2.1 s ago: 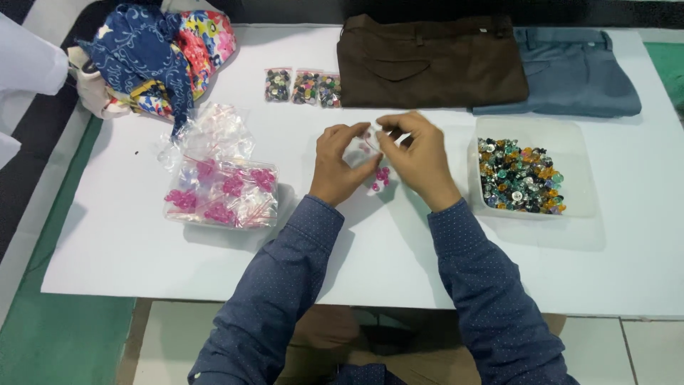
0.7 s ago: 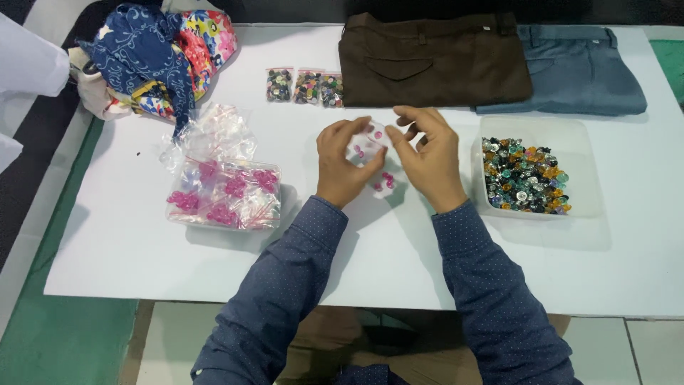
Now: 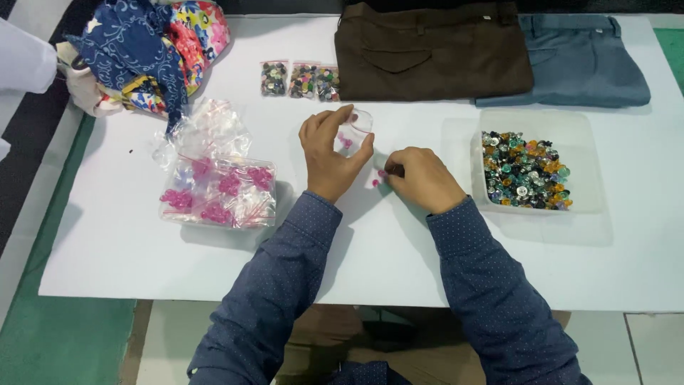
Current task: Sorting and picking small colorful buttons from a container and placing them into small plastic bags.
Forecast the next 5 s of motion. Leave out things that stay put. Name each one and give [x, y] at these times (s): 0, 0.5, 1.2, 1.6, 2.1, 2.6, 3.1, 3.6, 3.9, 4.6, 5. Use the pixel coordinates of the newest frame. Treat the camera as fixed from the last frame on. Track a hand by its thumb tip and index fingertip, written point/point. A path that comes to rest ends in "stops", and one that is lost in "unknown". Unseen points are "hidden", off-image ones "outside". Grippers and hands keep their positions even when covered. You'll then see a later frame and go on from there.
small clear zip bag for pink buttons: [354, 133] [373, 144] [356, 133] [376, 142] [383, 155] [394, 159] [394, 153] [387, 148] [354, 155] [200, 182] [213, 174]
few pink buttons: [384, 173] [387, 131] hidden hidden hidden hidden hidden hidden hidden hidden hidden
pink button: [375, 182] [375, 182] [379, 174] [394, 132] hidden hidden hidden hidden hidden hidden hidden
left hand: [372, 135]/[352, 107] [393, 154]/[378, 119] [375, 139]/[353, 109] [394, 154]/[377, 121] [400, 163]/[398, 133] [381, 152]/[394, 135] [395, 170]/[384, 131] [379, 165]/[369, 137] [335, 184]/[325, 175] [176, 197]/[165, 193] [169, 198]/[154, 177]
right hand: [391, 178]/[387, 168] [386, 136]/[386, 126] [387, 179]/[379, 172] [392, 136]/[394, 125] [399, 147]/[388, 118] [398, 138]/[400, 147] [405, 134]/[402, 137] [397, 137]/[398, 135] [355, 143]/[360, 132] [201, 169]/[196, 153] [228, 210]/[249, 152]

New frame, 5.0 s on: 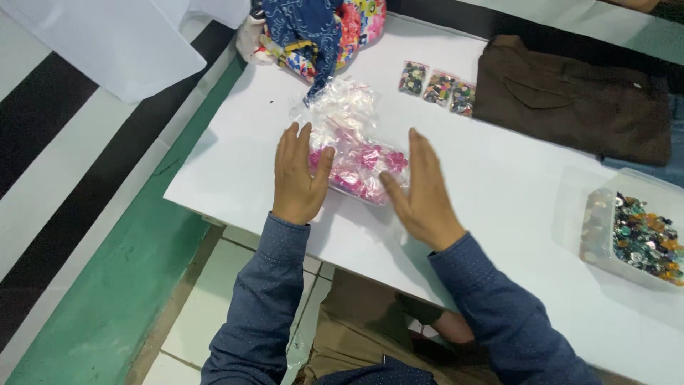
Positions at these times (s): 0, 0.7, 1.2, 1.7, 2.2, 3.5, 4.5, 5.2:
left hand: [331, 150]/[311, 129] [373, 186]/[367, 165] [562, 249]/[586, 237] [614, 226]/[632, 212] [643, 195]/[653, 184] [613, 193]/[621, 198] [627, 184]/[635, 179] [648, 185]/[660, 188]
right hand: [380, 176]/[410, 133] [414, 192]/[451, 151] [580, 248]/[582, 228] outside/[681, 295] outside outside/[682, 222] [670, 226]/[663, 217] outside/[667, 215]

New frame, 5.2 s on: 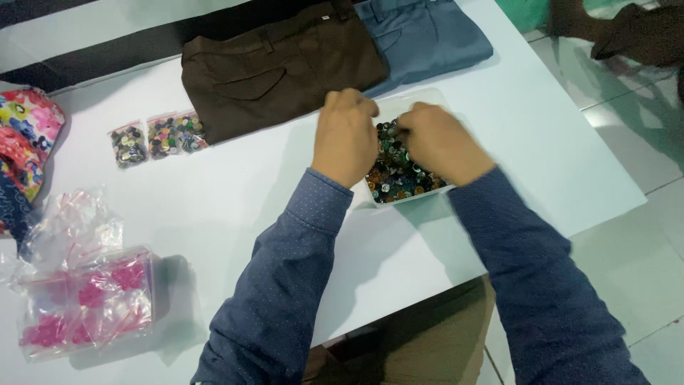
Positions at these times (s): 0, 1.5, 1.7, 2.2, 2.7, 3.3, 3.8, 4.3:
orange button: hidden hidden hidden hidden [379, 139] [265, 186] [249, 189] [251, 184]
orange button: hidden hidden hidden hidden [400, 132] [278, 182] [257, 187] [258, 186]
left hand: [364, 121]/[375, 116] [379, 141]/[390, 124] [406, 127]/[407, 128] [392, 141]/[394, 140] [375, 147]/[383, 135] [257, 197]/[260, 189] [245, 200]/[245, 187] [242, 197]/[242, 179]
right hand: [413, 130]/[400, 130] [429, 139]/[421, 136] [421, 129]/[410, 116] [425, 137]/[423, 134] [412, 143]/[407, 135] [278, 197]/[271, 190] [252, 200]/[247, 189] [278, 223]/[271, 211]

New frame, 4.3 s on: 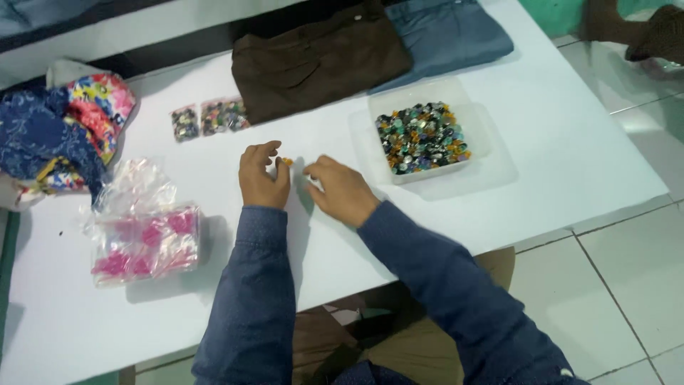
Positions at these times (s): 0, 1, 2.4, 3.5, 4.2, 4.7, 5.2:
orange button: hidden hidden [409, 108] [290, 167] [283, 170] stops
orange button: hidden hidden [421, 108] [309, 163] [294, 169] stops
left hand: [279, 163]/[280, 147] [410, 127]/[414, 129] [401, 107]/[407, 105] [289, 175]/[287, 167] [283, 179]/[280, 167] [296, 170]/[299, 156] [442, 115]/[456, 110]
right hand: [309, 185]/[304, 175] [470, 118]/[461, 115] [429, 114]/[415, 100] [308, 165]/[303, 161] [294, 171]/[290, 169] [326, 181]/[318, 176] [497, 129]/[489, 121]

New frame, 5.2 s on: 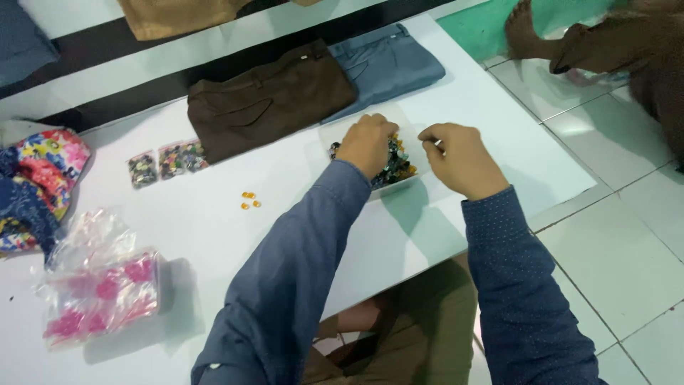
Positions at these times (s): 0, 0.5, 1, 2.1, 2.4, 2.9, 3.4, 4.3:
orange button: hidden hidden hidden hidden hidden hidden [357, 131] [339, 144]
orange button: hidden hidden hidden hidden hidden hidden [371, 129] [348, 139]
left hand: [384, 137]/[396, 132] [371, 139]/[375, 138] [374, 144]/[373, 141] [338, 154]/[344, 146] [346, 156]/[353, 146] [356, 145]/[359, 133] [353, 132]/[358, 127] [336, 152]/[336, 142]
right hand: [429, 146]/[422, 139] [415, 124]/[408, 121] [409, 130]/[401, 131] [379, 144]/[368, 140] [372, 143]/[357, 127] [381, 135]/[373, 121] [381, 130]/[371, 124] [351, 140]/[340, 132]

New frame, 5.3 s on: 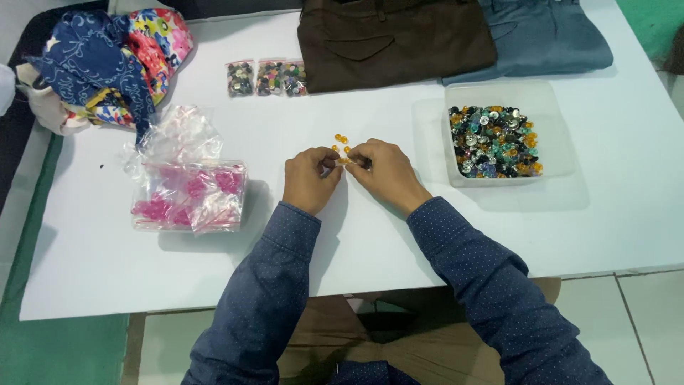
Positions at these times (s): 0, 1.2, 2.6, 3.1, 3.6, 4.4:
left hand: [337, 169]/[337, 158] [335, 164]/[344, 153] [481, 134]/[490, 124] [495, 123]/[503, 118] [518, 108]/[529, 103] [493, 132]/[503, 123]
right hand: [352, 166]/[350, 158] [367, 179]/[361, 163] [533, 149]/[523, 140] [532, 117]/[525, 110] [545, 105]/[531, 116] [538, 126]/[527, 112]

